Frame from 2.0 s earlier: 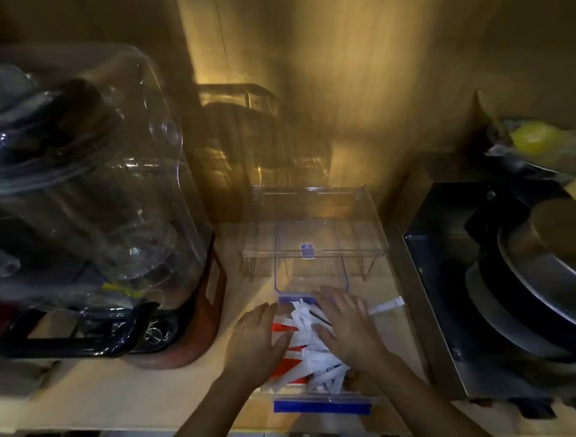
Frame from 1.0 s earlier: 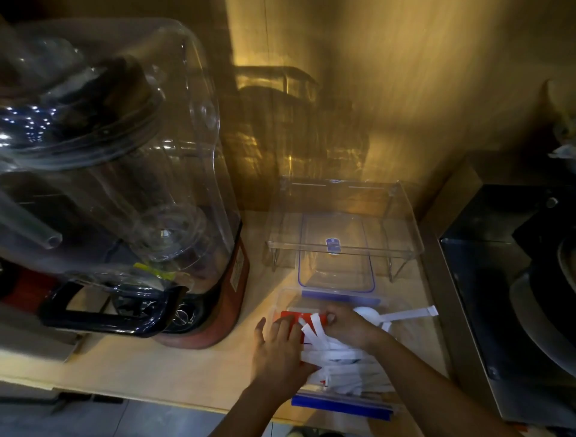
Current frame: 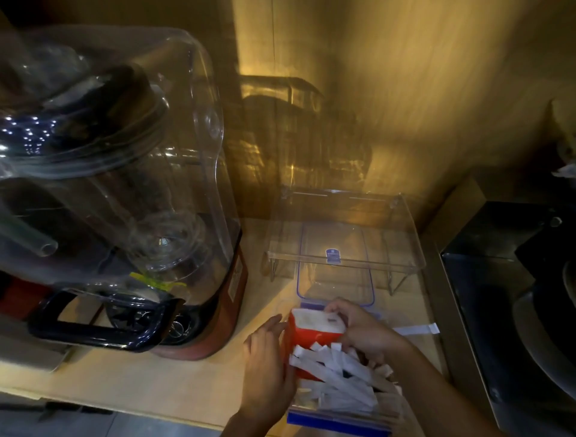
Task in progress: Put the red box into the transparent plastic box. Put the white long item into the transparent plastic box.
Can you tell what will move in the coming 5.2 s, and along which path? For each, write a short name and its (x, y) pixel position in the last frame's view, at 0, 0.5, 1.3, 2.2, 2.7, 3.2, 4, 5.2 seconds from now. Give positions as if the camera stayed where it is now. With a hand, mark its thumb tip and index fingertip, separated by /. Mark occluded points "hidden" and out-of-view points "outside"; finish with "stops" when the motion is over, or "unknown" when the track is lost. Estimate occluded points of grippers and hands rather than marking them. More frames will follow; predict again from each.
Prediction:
red box: (315, 337) (340, 309) (324, 338) (319, 350) (308, 342) stops
bunch of white paper-wrapped sticks: (340, 377) (356, 380) (341, 399) (341, 399) (337, 398) (330, 391) (334, 397) (336, 403)
left hand: (298, 345)/(290, 318) (360, 418)/(341, 377) (311, 340)/(305, 303) (312, 385)/(313, 346) (302, 367)/(317, 332) (303, 352)/(310, 340) (328, 399)/(326, 364) (320, 424)/(320, 396)
right hand: (326, 348)/(319, 319) (356, 340)/(361, 308) (328, 371)/(323, 352) (332, 346)/(341, 363) (354, 378)/(350, 376) (350, 378)/(349, 378) (344, 376)/(338, 379) (329, 389)/(329, 383)

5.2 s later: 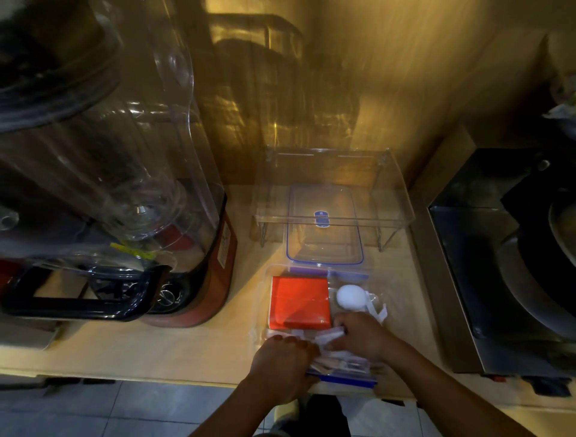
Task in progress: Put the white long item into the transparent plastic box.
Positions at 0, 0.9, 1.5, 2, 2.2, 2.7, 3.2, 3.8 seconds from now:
left hand: (317, 373)/(316, 348) (319, 373)/(316, 327) (319, 377)/(315, 328) (320, 378)/(314, 327) (321, 379)/(308, 328) (322, 381)/(312, 332) (322, 384)/(319, 338) (326, 385)/(320, 338)
right hand: (324, 342)/(324, 336) (356, 340)/(345, 318) (354, 345)/(350, 344) (344, 355)/(334, 351) (353, 340)/(349, 334) (351, 354)/(347, 339) (363, 355)/(354, 342) (354, 354)/(342, 359)

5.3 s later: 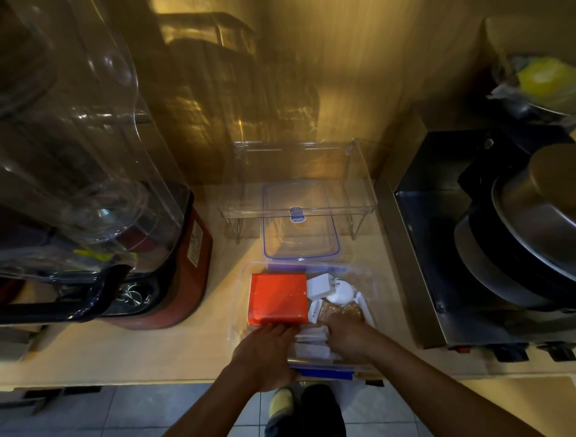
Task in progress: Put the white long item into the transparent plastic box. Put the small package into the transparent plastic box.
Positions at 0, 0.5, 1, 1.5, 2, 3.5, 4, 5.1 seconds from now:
small brown packet with white top: (329, 312) (329, 312) (329, 312) (329, 312) (329, 312) (310, 317) (286, 303) (301, 306)
left hand: (303, 372)/(302, 322) (302, 370)/(302, 329) (305, 370)/(304, 328) (289, 328)/(278, 318) (306, 369)/(296, 328) (309, 358)/(309, 340) (305, 294)/(303, 301) (291, 294)/(295, 298)
right hand: (328, 334)/(322, 334) (340, 318)/(343, 299) (355, 299)/(353, 282) (321, 331)/(317, 327) (323, 340)/(313, 329) (322, 317)/(325, 313) (307, 313)/(312, 298) (340, 316)/(340, 308)

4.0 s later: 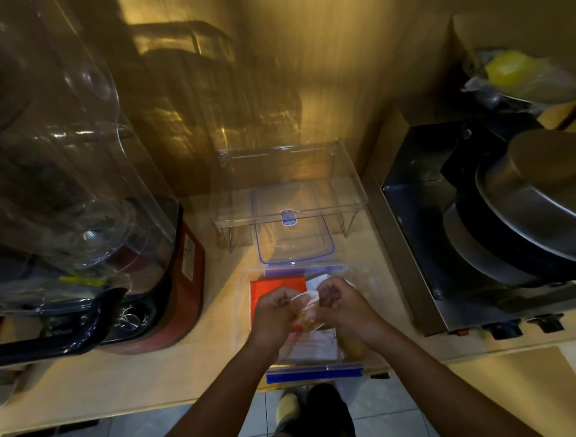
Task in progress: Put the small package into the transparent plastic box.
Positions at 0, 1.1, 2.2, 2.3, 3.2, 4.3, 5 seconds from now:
small brown packet with white top: (306, 310) (305, 312) (319, 312) (319, 312) (340, 305) (318, 297) (312, 307)
small brown packet with white top: hidden hidden (325, 311) (326, 310) (363, 314) hidden (347, 297)
left hand: (307, 297)/(307, 304) (293, 298)/(297, 301) (318, 296)/(322, 297) (315, 297)/(319, 298) (331, 285)/(337, 300) (304, 281)/(309, 285) (301, 291)/(309, 293)
right hand: (311, 316)/(314, 300) (342, 314)/(340, 306) (319, 318)/(324, 301) (314, 309)/(326, 298) (339, 289)/(339, 287) (344, 306)/(345, 285) (345, 288)/(350, 289)

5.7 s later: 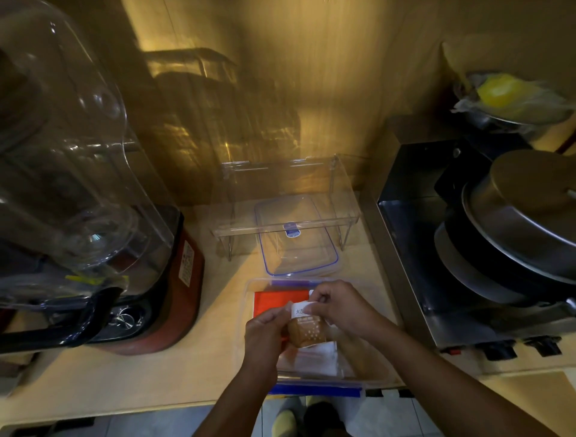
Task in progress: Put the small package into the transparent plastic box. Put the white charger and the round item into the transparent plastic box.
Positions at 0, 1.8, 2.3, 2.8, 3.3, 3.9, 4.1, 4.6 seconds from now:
small brown packet with white top: (307, 326) (355, 365) (357, 359) stops
white charger: (315, 293) (315, 293) (321, 296) (321, 304) (304, 288) (314, 310) (320, 315) (333, 320)
left hand: (292, 304)/(300, 312) (342, 340)/(340, 339) (325, 302)/(326, 284) (327, 324)/(316, 304) (306, 304)/(296, 283) (315, 317)/(310, 302) (324, 324)/(318, 303) (340, 339)/(331, 304)
right hand: (304, 309)/(308, 309) (351, 337)/(348, 331) (333, 305)/(339, 297) (328, 311)/(338, 299) (327, 300)/(321, 285) (321, 325)/(317, 307) (315, 323)/(312, 298) (330, 324)/(337, 318)

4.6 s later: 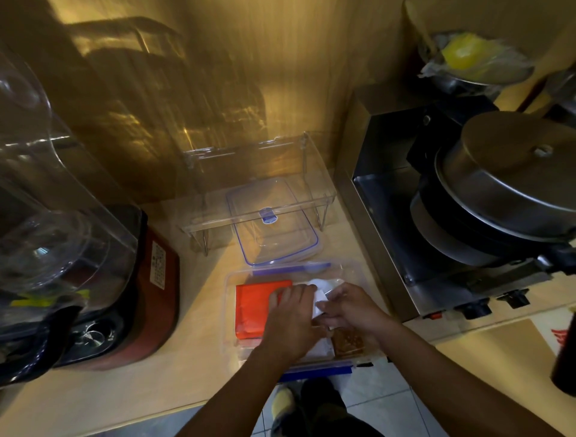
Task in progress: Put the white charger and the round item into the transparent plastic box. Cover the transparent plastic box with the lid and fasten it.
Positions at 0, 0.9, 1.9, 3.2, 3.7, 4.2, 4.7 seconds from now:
white charger: (319, 304) (317, 313) (313, 315) stops
round white item: (322, 287) (319, 287) (315, 279) (308, 292) stops
left hand: (328, 321)/(316, 287) (304, 340)/(306, 310) (300, 276)/(306, 284) (292, 331)/(299, 278) (291, 332)/(299, 279) (275, 278)/(276, 265) (247, 244)/(227, 249)
right hand: (316, 308)/(323, 300) (319, 293)/(330, 282) (304, 292)/(315, 274) (311, 296)/(317, 289) (318, 323)/(313, 295) (313, 280)/(314, 277) (307, 231)/(315, 235)

